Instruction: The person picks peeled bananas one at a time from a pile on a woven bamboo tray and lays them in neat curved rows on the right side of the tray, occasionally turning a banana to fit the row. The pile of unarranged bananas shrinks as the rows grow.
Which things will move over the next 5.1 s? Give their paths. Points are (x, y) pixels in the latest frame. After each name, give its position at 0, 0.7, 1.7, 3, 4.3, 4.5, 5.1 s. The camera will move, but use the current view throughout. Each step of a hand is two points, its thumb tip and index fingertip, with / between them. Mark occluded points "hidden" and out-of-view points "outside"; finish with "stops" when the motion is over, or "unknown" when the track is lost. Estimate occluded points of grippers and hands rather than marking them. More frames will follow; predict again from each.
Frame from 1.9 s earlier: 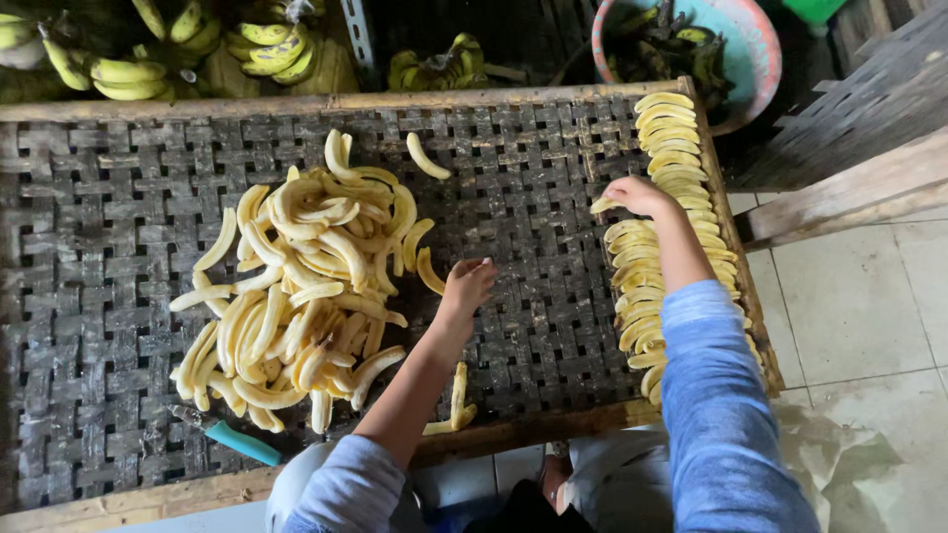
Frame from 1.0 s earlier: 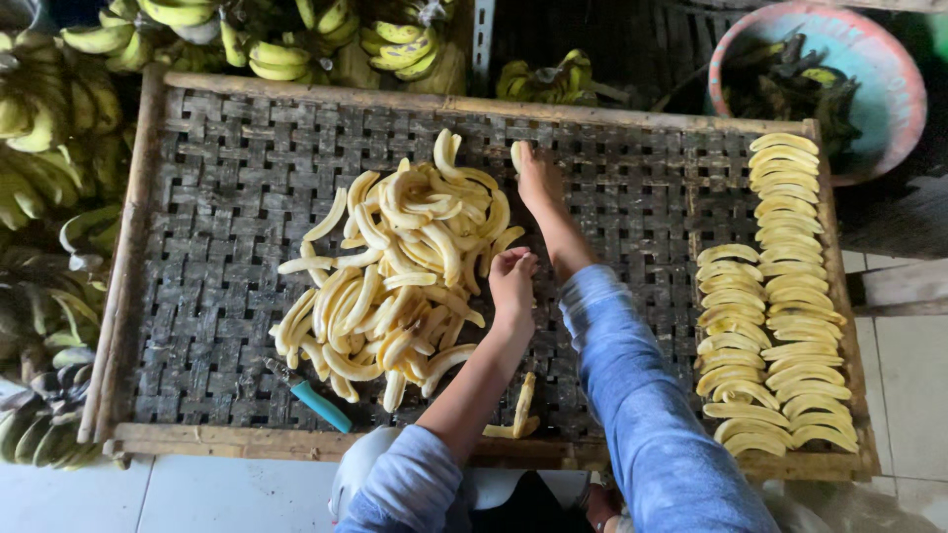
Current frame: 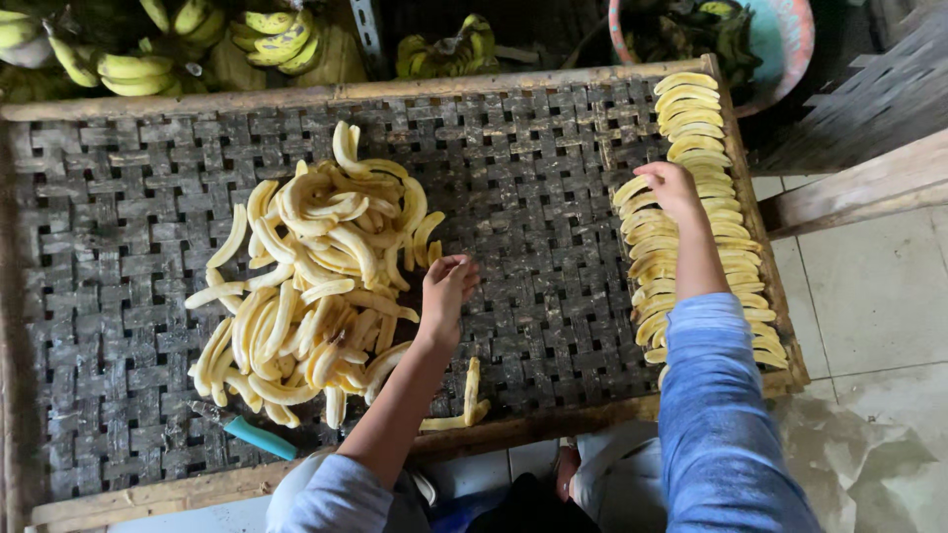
peeled banana slice: hidden hidden (302, 201) (447, 241) (627, 175) stops
peeled banana slice: hidden hidden hidden (439, 216) (426, 226) (423, 228) (416, 230)
left hand: (463, 262)/(466, 262) (465, 251)/(466, 250) (456, 270)/(450, 258) (426, 205)/(434, 190) (432, 237)/(439, 224) (428, 238)/(438, 226) (424, 227)/(433, 207)
right hand: (637, 170)/(628, 164) (635, 165)/(618, 152) (319, 181)/(303, 174) (448, 219)/(446, 208) (646, 156)/(640, 148) (655, 166)/(644, 159) (480, 225)/(475, 222)

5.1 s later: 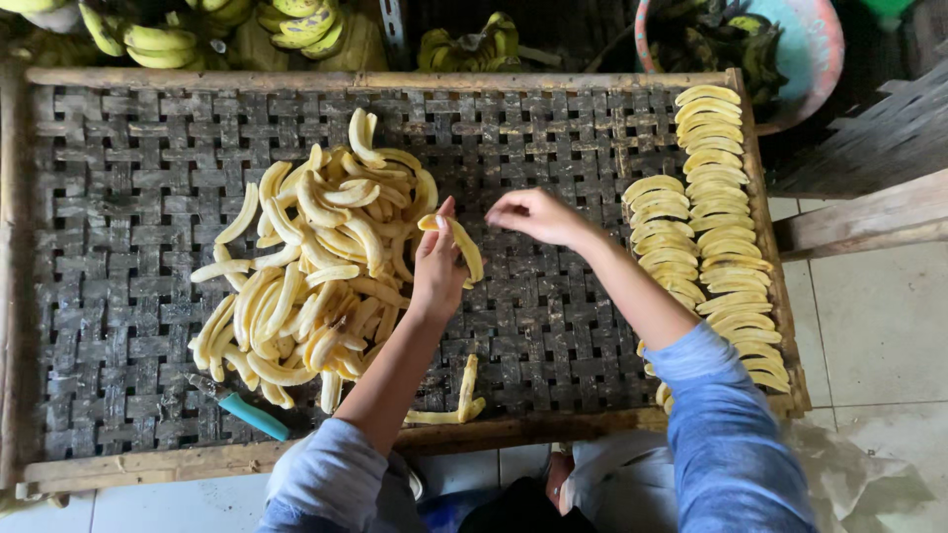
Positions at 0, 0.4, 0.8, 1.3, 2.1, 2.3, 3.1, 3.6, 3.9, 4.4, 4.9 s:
peeled banana slice: (431, 222) (463, 209) (556, 195) (641, 170) (652, 171) stops
peeled banana slice: hidden hidden hidden hidden hidden hidden (370, 185) (449, 207) (452, 249) stops
peeled banana slice: hidden hidden hidden hidden hidden hidden hidden (427, 202) (427, 202) (421, 194) (498, 178)
left hand: (439, 220)/(450, 201) (484, 237)/(491, 229) (479, 258)/(480, 253) (487, 281)/(488, 275) (491, 285)/(486, 277) (471, 318)/(465, 306) (478, 255)/(458, 260) (475, 237)/(475, 240) (478, 293)/(463, 283) (472, 340)/(466, 323) (472, 357)/(462, 326)
right hand: (495, 222)/(491, 219) (485, 222)/(482, 222) (567, 184)/(562, 180) (659, 149)/(653, 147) (634, 152)/(621, 137) (478, 155)/(472, 152) (408, 193)/(403, 180) (497, 198)/(497, 198) (479, 217)/(476, 202) (421, 213)/(436, 195) (519, 153)/(517, 152)

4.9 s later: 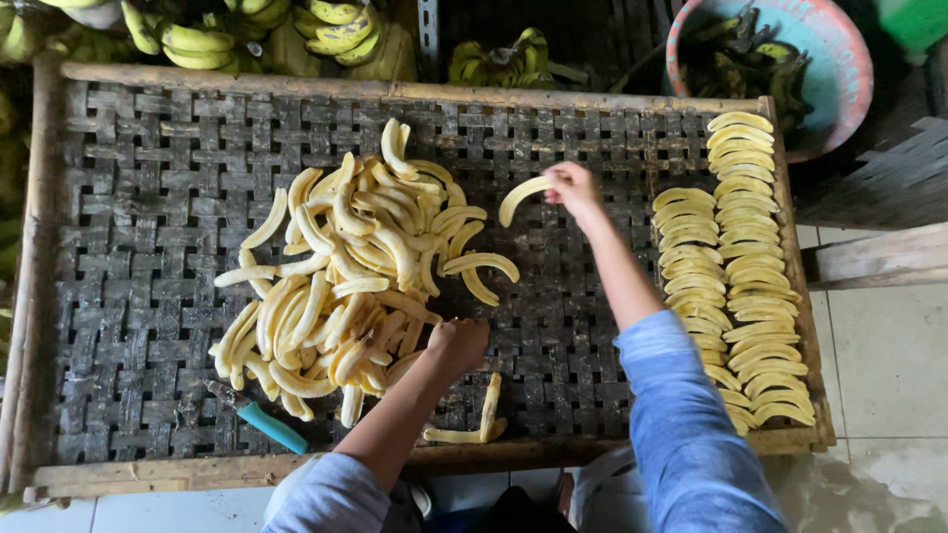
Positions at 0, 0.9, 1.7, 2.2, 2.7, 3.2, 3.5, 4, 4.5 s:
peeled banana slice: (481, 262) (481, 262) (475, 264) (593, 198) (677, 166) (657, 172) (670, 171) stops
peeled banana slice: (523, 192) (677, 182) stops
left hand: (485, 371)/(475, 338) (479, 356)/(471, 336) (476, 337)/(467, 314) (492, 345)/(482, 322) (493, 348)/(488, 324) (707, 403)/(710, 360) (882, 504)/(896, 466) (776, 511)/(792, 461) (822, 529)/(855, 461)
right hand: (542, 166)/(539, 166) (714, 177)/(703, 162) (479, 269)/(492, 247) (606, 187)/(595, 182) (705, 150)/(696, 138) (663, 170)/(671, 148) (626, 171)/(633, 145) (552, 169)/(555, 135) (458, 193)/(468, 180)

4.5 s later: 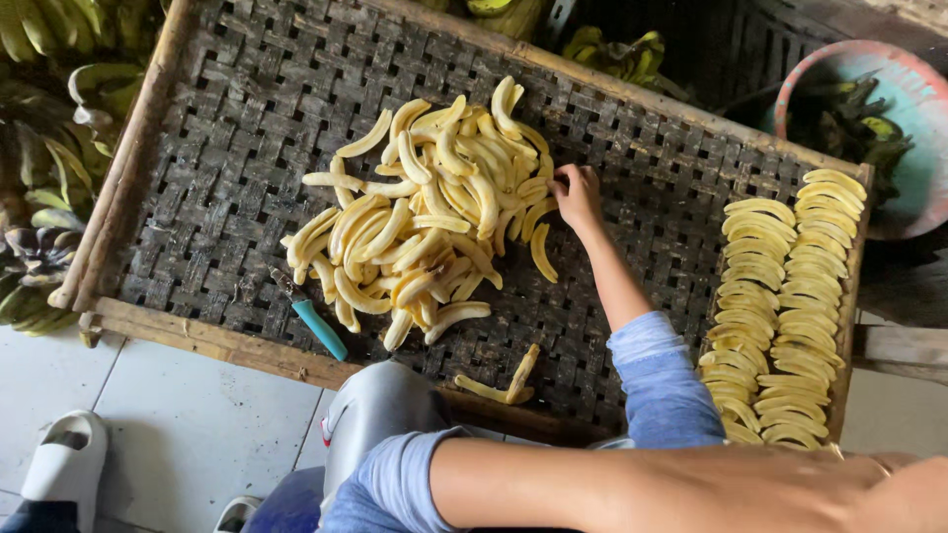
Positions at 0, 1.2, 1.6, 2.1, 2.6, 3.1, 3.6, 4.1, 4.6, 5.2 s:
peeled banana slice: (539, 187) (614, 181) (757, 193) (753, 198) (769, 197) stops
peeled banana slice: hidden hidden hidden hidden hidden (487, 218) (525, 201) (689, 156) (777, 184) (780, 179)
left hand: outside/(933, 507) (758, 410)/(821, 370) (656, 329)/(700, 286) (560, 343)/(562, 318) (531, 323)/(526, 308) (535, 317)/(529, 298) (535, 328)/(544, 303) (532, 327)/(540, 308) (514, 334)/(522, 311) (522, 335)/(531, 315)
right hand: (541, 169)/(554, 160) (626, 169)/(617, 163) (782, 184)/(776, 175) (794, 207)/(798, 187) (491, 207)/(491, 198) (460, 206)/(472, 173) (513, 210)/(517, 201) (699, 158)/(698, 147) (795, 189)/(792, 175) (725, 154)/(731, 143)

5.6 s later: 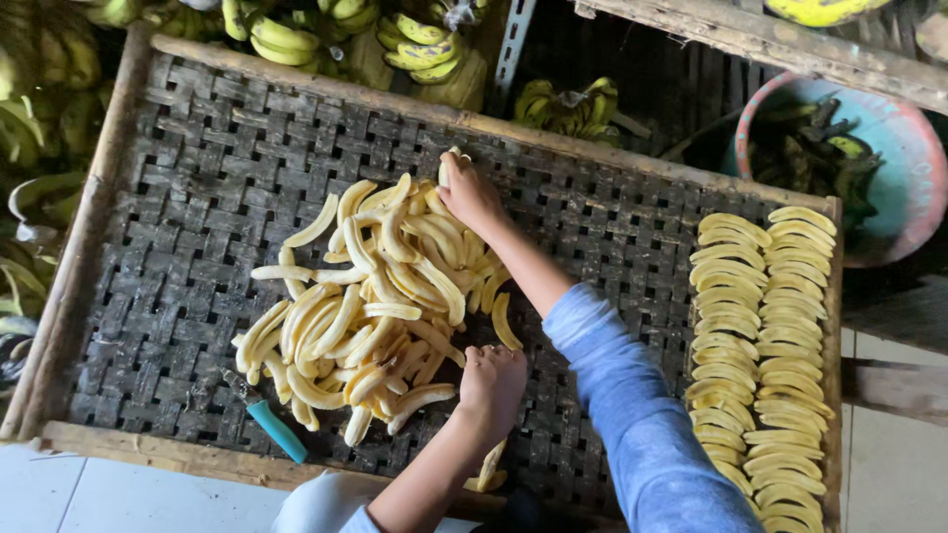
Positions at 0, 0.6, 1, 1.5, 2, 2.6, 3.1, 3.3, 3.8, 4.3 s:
peeled banana slice: (447, 170) (559, 205) (734, 205) (725, 210) (738, 211) stops
peeled banana slice: (471, 175) (471, 175) (471, 175) (471, 175) (468, 172) (574, 181) (756, 194) (752, 194) stops
left hand: (500, 393)/(507, 358) (493, 400)/(507, 370) (490, 424)/(495, 402) (494, 422)/(500, 401) (500, 416)/(508, 382) (494, 414)/(499, 396) (491, 441)/(495, 410) (489, 445)/(493, 414) (492, 433)/(496, 408) (528, 373)/(546, 365)
right hand: (443, 182)/(445, 161) (564, 205)/(560, 203) (738, 190)/(725, 188) (738, 199)/(741, 189) (449, 182)/(464, 162) (577, 177)/(571, 166) (766, 199)/(771, 184) (769, 205)/(769, 190) (760, 200)/(777, 178) (580, 269)/(571, 260)

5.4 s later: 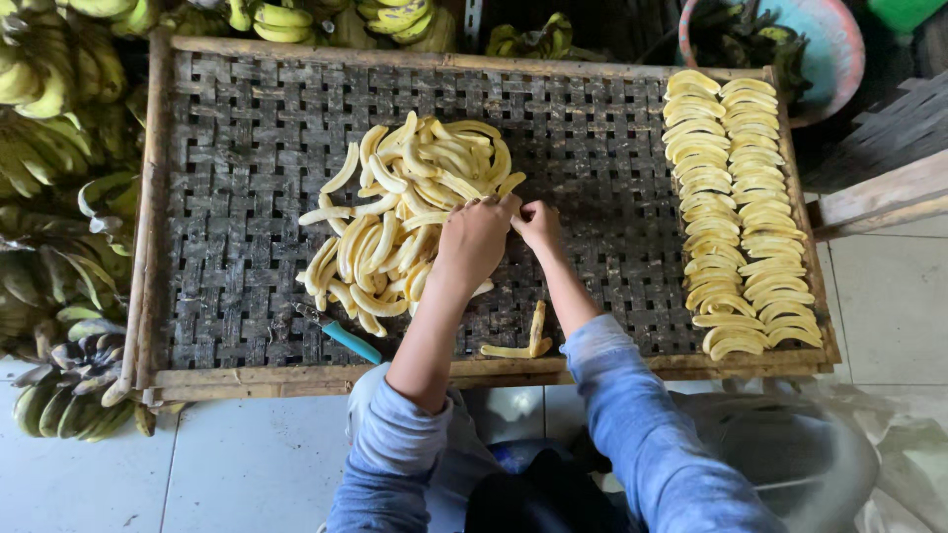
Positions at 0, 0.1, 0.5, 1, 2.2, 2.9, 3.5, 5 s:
peeled banana slice: (521, 216) (518, 211) (578, 260) (654, 322) (666, 349) stops
peeled banana slice: hidden hidden hidden hidden hidden (461, 192) (656, 316) (669, 333)
left hand: (497, 219)/(510, 207) (493, 217)/(504, 207) (529, 233)/(532, 214) (604, 321)/(604, 303) (582, 283)/(583, 262) (459, 196)/(442, 174) (552, 246)/(537, 220) (534, 231)/(522, 206)
right hand: (498, 205)/(518, 198) (494, 212)/(517, 201) (505, 202)/(516, 198) (654, 312)/(644, 310) (638, 313)/(636, 305) (454, 199)/(470, 187) (653, 322)/(645, 314) (513, 295)/(519, 289)

